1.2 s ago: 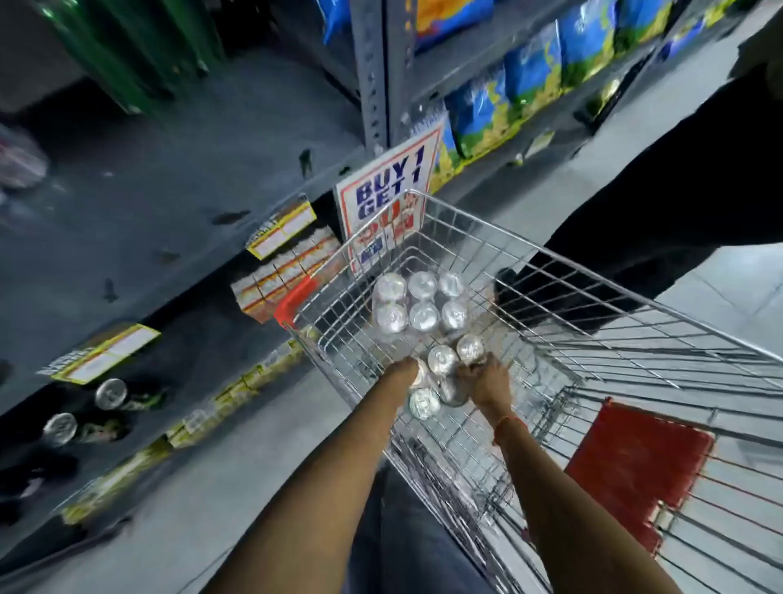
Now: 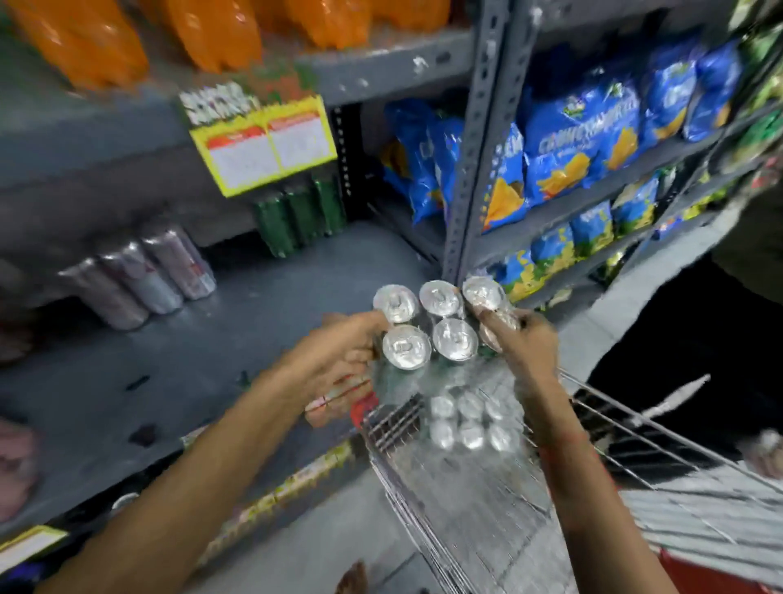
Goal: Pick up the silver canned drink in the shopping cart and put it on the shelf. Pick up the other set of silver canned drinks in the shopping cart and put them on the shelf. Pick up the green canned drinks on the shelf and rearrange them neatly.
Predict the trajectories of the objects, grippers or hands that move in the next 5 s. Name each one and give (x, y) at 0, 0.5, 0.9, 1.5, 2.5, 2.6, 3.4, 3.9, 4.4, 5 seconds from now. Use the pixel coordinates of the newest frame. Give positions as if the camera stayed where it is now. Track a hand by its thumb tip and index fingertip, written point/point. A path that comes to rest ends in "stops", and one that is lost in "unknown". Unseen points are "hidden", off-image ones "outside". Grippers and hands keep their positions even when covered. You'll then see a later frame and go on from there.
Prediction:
six-pack of green cans: (442, 337) (325, 272) stops
six-pack of silver Diet Coke cans: (469, 424) (469, 424) (469, 424) (465, 419) (451, 380) (429, 364) (152, 358) (159, 355) (168, 347) (168, 351)
left hand: (401, 329)/(391, 335) (273, 254)/(266, 259) (277, 259)/(284, 268) (443, 413)/(428, 391) (427, 379)/(426, 374) (396, 368)/(398, 365) (9, 351)/(29, 355) (131, 410)/(104, 404) (141, 408)/(114, 394) (142, 414)/(117, 397)
right hand: (475, 306)/(485, 318) (357, 247)/(374, 248) (364, 249)/(379, 249) (480, 413)/(501, 406) (497, 346)/(501, 354) (477, 332)/(479, 340) (197, 319)/(199, 319) (165, 367)/(188, 341) (178, 352)/(200, 324) (181, 356)/(203, 324)

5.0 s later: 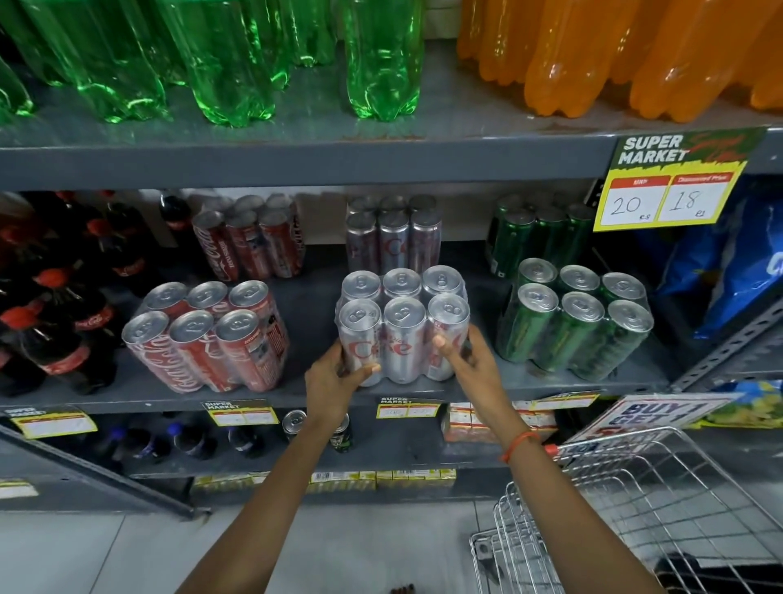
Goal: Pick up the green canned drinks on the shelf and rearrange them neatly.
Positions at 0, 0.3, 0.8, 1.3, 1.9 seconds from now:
six-pack of green cans: (573, 318) (573, 318) (573, 318) (584, 322) (590, 323)
left hand: (375, 368)/(360, 345) (403, 351)/(331, 315) (549, 349)/(503, 293) (553, 370)/(530, 350) (566, 374)/(545, 346)
right hand: (432, 339)/(445, 317) (465, 319)/(472, 315) (592, 351)/(642, 342) (612, 364)/(630, 348) (618, 368)/(632, 344)

